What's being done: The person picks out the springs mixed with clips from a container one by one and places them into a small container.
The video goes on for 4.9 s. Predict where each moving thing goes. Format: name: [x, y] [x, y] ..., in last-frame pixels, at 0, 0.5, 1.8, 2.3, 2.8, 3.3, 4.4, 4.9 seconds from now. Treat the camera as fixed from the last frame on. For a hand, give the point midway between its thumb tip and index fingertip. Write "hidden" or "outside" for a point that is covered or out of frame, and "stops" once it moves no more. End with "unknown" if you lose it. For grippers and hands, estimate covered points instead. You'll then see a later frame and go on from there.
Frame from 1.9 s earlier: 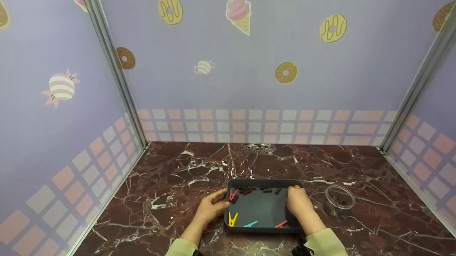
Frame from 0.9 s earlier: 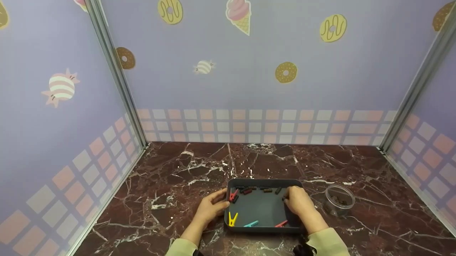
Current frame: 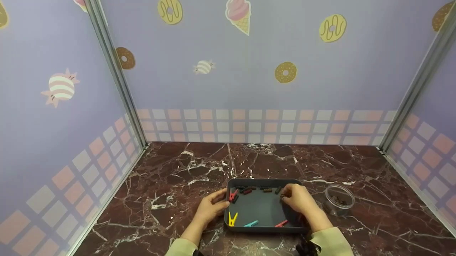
small dark metal spring: [282, 195] [283, 194] [295, 190] [305, 188] [316, 186] [326, 186] [337, 192] [337, 192]
right hand: [280, 194] [281, 193] [293, 188] [301, 186] [312, 184] [321, 183] [334, 189] [334, 190]

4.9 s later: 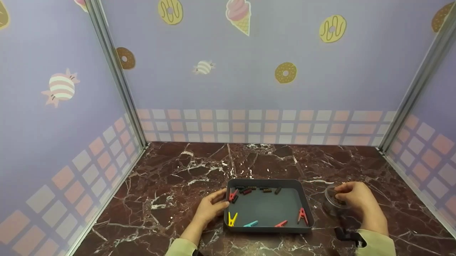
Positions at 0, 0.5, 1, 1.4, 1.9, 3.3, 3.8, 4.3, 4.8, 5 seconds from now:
right hand: [334, 190] [334, 190] [332, 189] [325, 185] [317, 184] [283, 185] [274, 190] [276, 192] [277, 197] [278, 198]

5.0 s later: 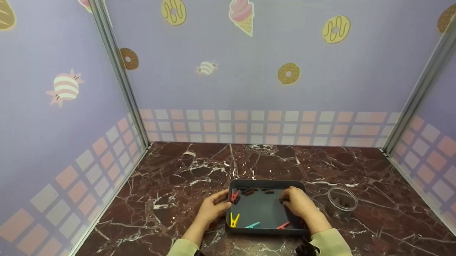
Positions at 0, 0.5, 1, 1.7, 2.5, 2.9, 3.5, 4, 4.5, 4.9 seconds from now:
small dark metal spring: [281, 200] [281, 199] [282, 197] [287, 194] [296, 190] [301, 189] [312, 187] [325, 188] [338, 191] [340, 192]
right hand: [280, 199] [279, 197] [280, 195] [283, 192] [292, 188] [297, 188] [308, 185] [321, 186] [334, 189] [337, 191]

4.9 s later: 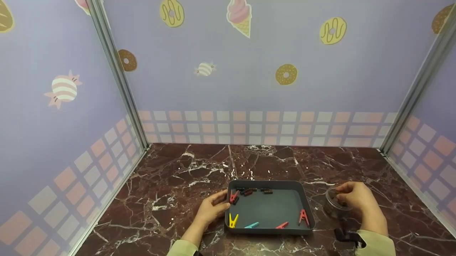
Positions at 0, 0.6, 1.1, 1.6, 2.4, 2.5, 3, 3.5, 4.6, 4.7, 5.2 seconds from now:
right hand: [335, 191] [335, 191] [334, 190] [332, 189] [323, 183] [322, 181] [306, 177] [278, 178] [262, 185] [263, 185] [265, 192]

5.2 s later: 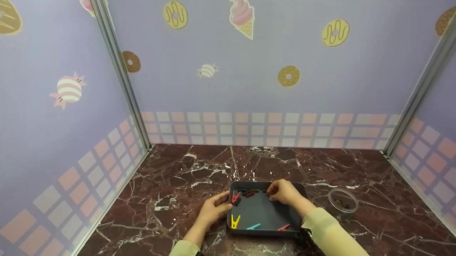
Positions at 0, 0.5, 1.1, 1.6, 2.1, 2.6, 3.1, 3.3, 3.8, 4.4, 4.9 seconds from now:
small dark metal spring: [270, 196] [272, 197] [273, 197] [275, 197] [280, 196] [288, 193] [295, 191] [300, 190] [312, 188] [331, 189] [342, 191]
right hand: [267, 194] [269, 195] [270, 195] [272, 195] [275, 194] [283, 191] [290, 189] [294, 188] [306, 186] [326, 187] [338, 189]

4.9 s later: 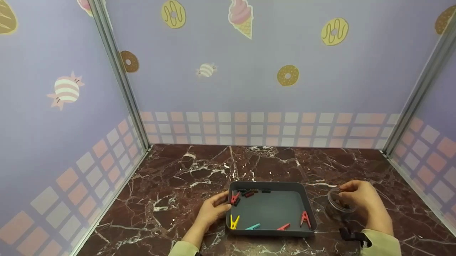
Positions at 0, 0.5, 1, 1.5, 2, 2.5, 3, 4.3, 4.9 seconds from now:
right hand: [337, 189] [338, 189] [338, 189] [335, 186] [330, 184] [323, 179] [314, 174] [277, 180] [266, 185]

